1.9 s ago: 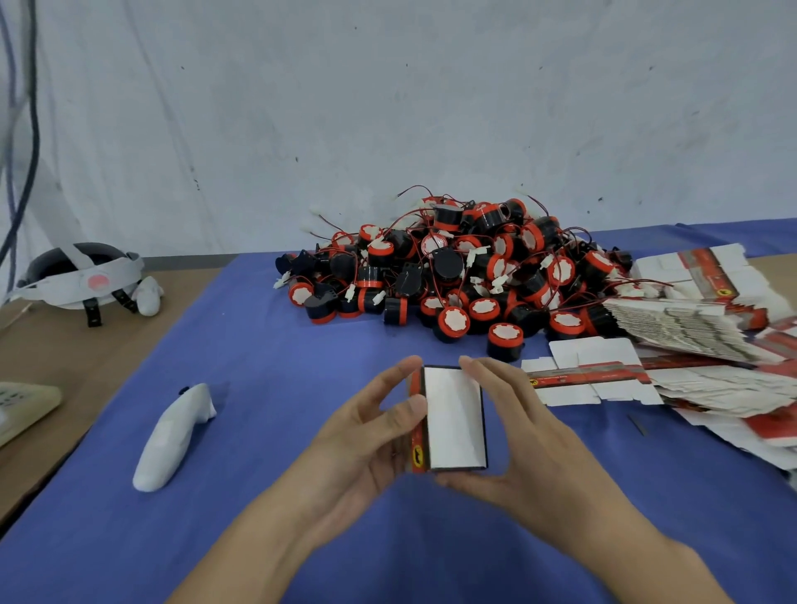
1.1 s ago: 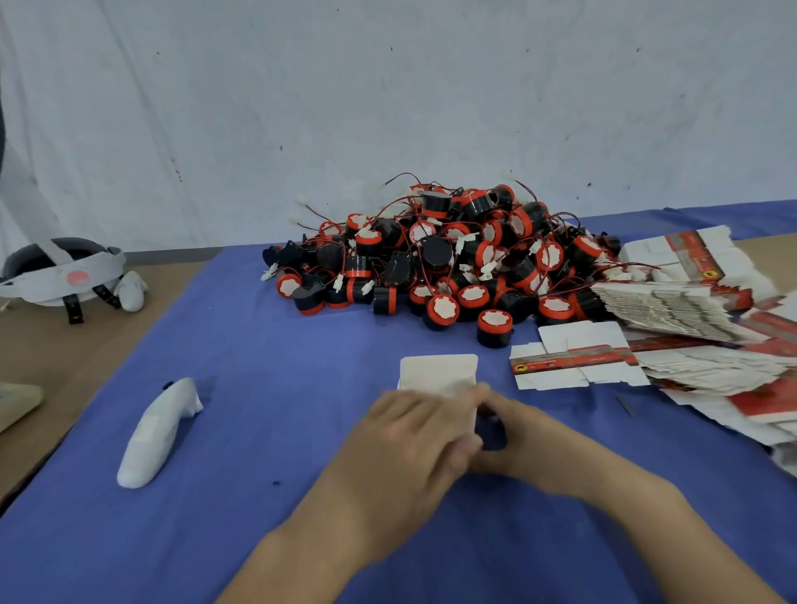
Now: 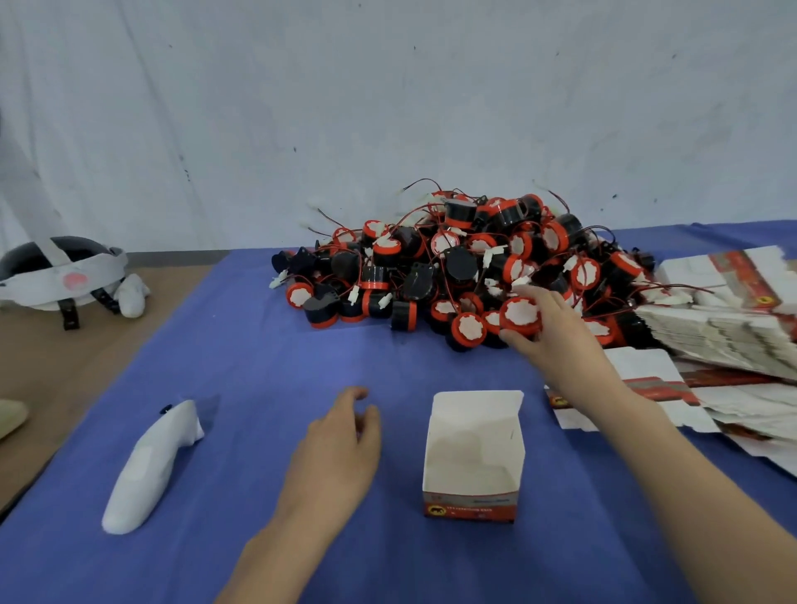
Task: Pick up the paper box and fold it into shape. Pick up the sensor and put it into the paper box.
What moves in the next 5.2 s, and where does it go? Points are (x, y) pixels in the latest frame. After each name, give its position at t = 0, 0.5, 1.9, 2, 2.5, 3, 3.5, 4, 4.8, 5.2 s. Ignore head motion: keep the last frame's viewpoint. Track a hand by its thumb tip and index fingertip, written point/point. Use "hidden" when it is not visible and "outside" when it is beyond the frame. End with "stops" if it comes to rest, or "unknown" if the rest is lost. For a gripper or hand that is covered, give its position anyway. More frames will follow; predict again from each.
round red and black sensor: (521, 316) (580, 328) (505, 399) (509, 392) (537, 381) (532, 385) (501, 399) (515, 394) (508, 428) (493, 413)
left hand: (369, 406)/(369, 386) (371, 385)/(384, 370) (412, 406)/(429, 375) (449, 423)/(465, 362) (463, 388)/(484, 360) (477, 408)/(479, 400) (426, 386)/(437, 363) (476, 414)/(457, 344) (453, 418)/(447, 361) (442, 401)/(439, 362)
right hand: (500, 330)/(511, 286) (527, 350)/(558, 330) (471, 423)/(471, 336) (465, 409)/(482, 340) (517, 358)/(510, 316) (517, 351)/(495, 317) (466, 408)/(487, 327) (488, 405)/(497, 314) (463, 460)/(486, 329) (460, 450)/(476, 348)

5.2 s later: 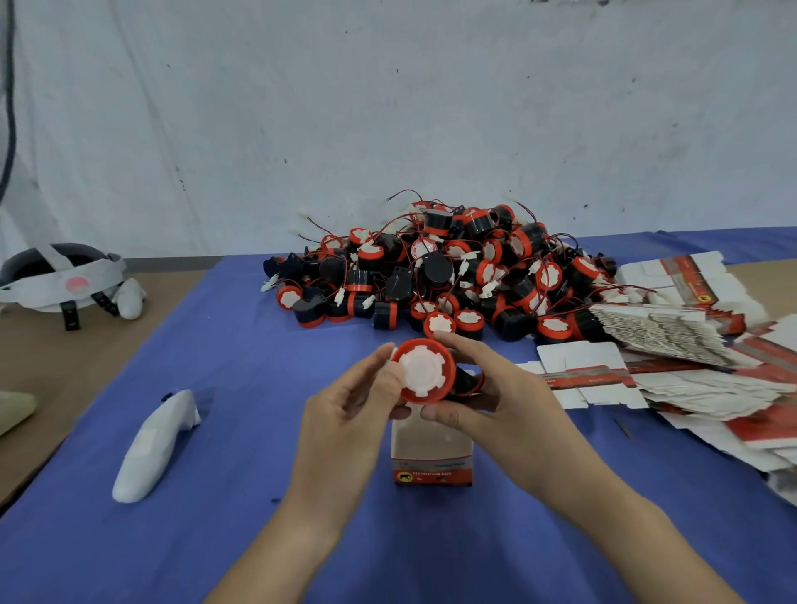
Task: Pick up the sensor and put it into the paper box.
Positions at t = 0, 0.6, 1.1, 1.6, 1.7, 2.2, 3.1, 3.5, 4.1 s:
red and white paper box: (432, 448) (442, 455) (415, 443) (413, 438) (412, 439) (416, 434) (414, 442) (415, 444) (407, 444)
round red and black sensor: (426, 371) (431, 407) (402, 406) (409, 430) (408, 431) (408, 433) (406, 433) stops
left hand: (400, 374)/(402, 347) (413, 393)/(416, 367) (385, 389)/(379, 368) (388, 413)/(392, 424) (383, 407)/(384, 408) (371, 433)/(386, 405) (365, 438)/(381, 407) (356, 443)/(387, 402) (351, 420)/(364, 419)
right hand: (415, 415)/(428, 333) (438, 487)/(446, 374) (392, 466)/(416, 399) (385, 478)/(415, 399) (388, 481)/(414, 399) (395, 485)/(442, 368) (407, 474)/(401, 414) (410, 468)/(409, 410) (399, 461)/(400, 415)

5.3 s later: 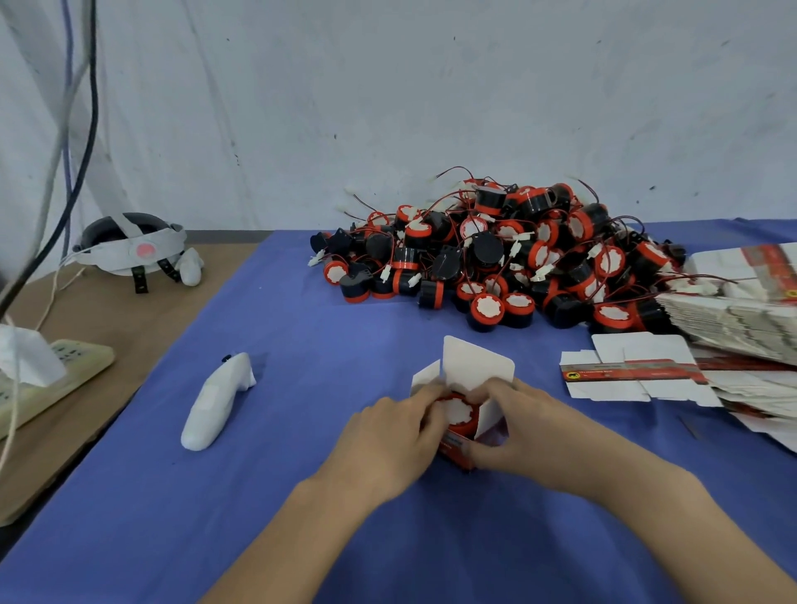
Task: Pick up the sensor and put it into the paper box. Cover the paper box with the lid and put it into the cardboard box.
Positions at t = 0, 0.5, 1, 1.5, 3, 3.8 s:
left hand: (433, 406)/(454, 389) (444, 411)/(451, 404) (432, 391)/(440, 374) (435, 394)/(446, 382) (417, 419)/(456, 407) (464, 444)/(462, 416)
right hand: (452, 444)/(464, 410) (463, 449)/(473, 414) (449, 439)/(473, 441) (478, 434)/(484, 372) (515, 449)/(482, 454) (480, 448)/(470, 422)

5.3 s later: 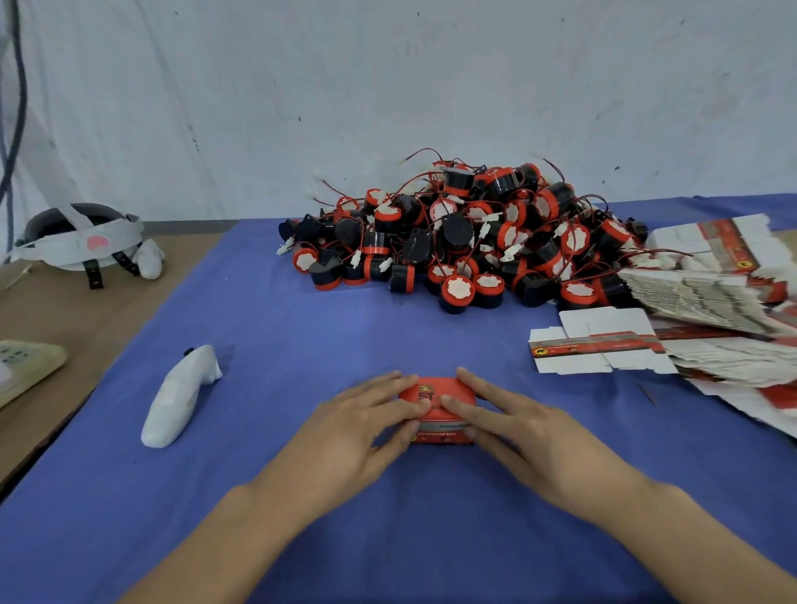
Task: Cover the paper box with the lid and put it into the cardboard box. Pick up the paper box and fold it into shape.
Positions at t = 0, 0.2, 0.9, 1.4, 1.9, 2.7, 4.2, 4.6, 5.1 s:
red and white paper box: (438, 411) (437, 411) (442, 413) (457, 412) (446, 416) (440, 409) hidden hidden hidden
left hand: (415, 422)/(427, 405) (407, 435)/(424, 406) (418, 432)/(430, 402) (426, 346)/(427, 333) (415, 359)/(419, 374) (428, 377)/(405, 422) (500, 328)/(514, 330) (439, 356)/(451, 351) (439, 361)/(455, 359)
right hand: (473, 434)/(440, 399) (475, 439)/(446, 405) (455, 424)/(446, 411) (486, 319)/(476, 309) (466, 369)/(441, 349) (447, 382)/(466, 420) (561, 318)/(570, 299) (523, 346)/(519, 329) (621, 372)/(647, 341)

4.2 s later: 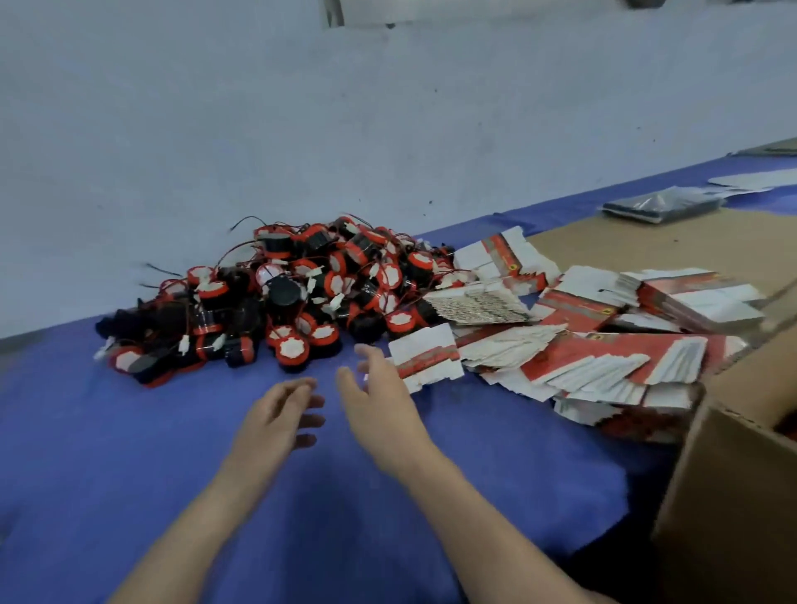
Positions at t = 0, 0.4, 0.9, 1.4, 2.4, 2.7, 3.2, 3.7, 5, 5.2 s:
red and white paper box: (425, 360) (425, 360) (411, 369) (385, 379) (381, 357) (304, 420) (297, 429) (289, 443) (309, 444) (298, 452)
left hand: (305, 385)/(321, 382) (267, 426)/(276, 418) (265, 432)/(279, 425) (267, 434)/(282, 429) (279, 425)/(277, 397) (254, 428)/(259, 417) (190, 464)/(265, 438) (275, 509)/(260, 419) (309, 507)/(277, 405) (309, 512)/(265, 398)
right hand: (344, 364)/(361, 340) (340, 391)/(339, 375) (424, 388)/(441, 353) (383, 402)/(407, 362) (419, 388)/(376, 350) (371, 448)/(310, 419) (298, 428)/(314, 370) (269, 462)/(291, 371) (315, 416)/(293, 384) (284, 408)/(269, 387)

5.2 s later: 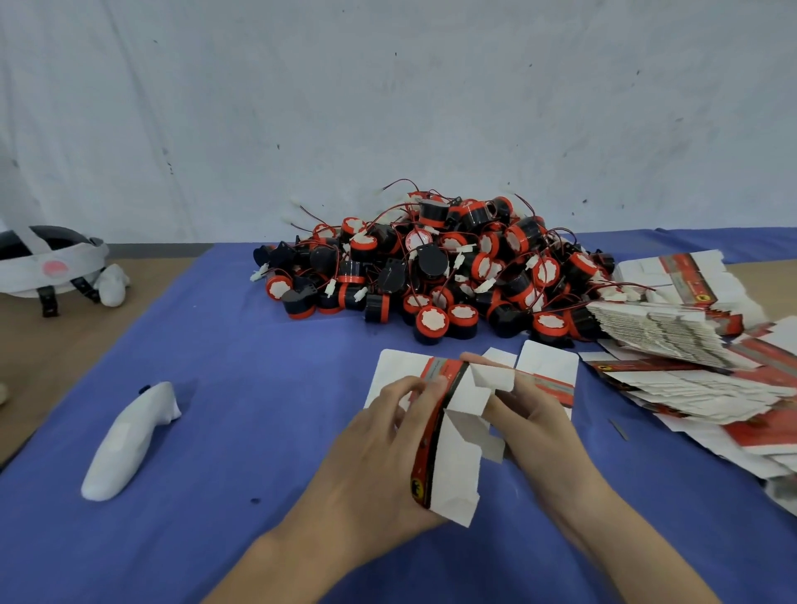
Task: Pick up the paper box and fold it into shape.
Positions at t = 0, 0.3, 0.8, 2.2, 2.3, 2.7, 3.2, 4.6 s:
red and white paper box: (442, 430) (432, 418) (414, 415) (425, 445) (429, 441) (431, 440) (422, 428) (429, 413)
left hand: (470, 502)/(447, 369) (464, 452)/(387, 333) (462, 445)/(406, 334) (399, 401)/(440, 383) (417, 392)/(437, 369) (432, 432)/(425, 373) (416, 405)/(443, 395) (434, 307)/(424, 280)
right hand: (466, 385)/(458, 359) (459, 401)/(435, 372) (453, 434)/(437, 351) (399, 485)/(419, 380) (398, 481)/(422, 374) (396, 490)/(423, 369) (403, 483)/(437, 355) (452, 482)/(480, 370)

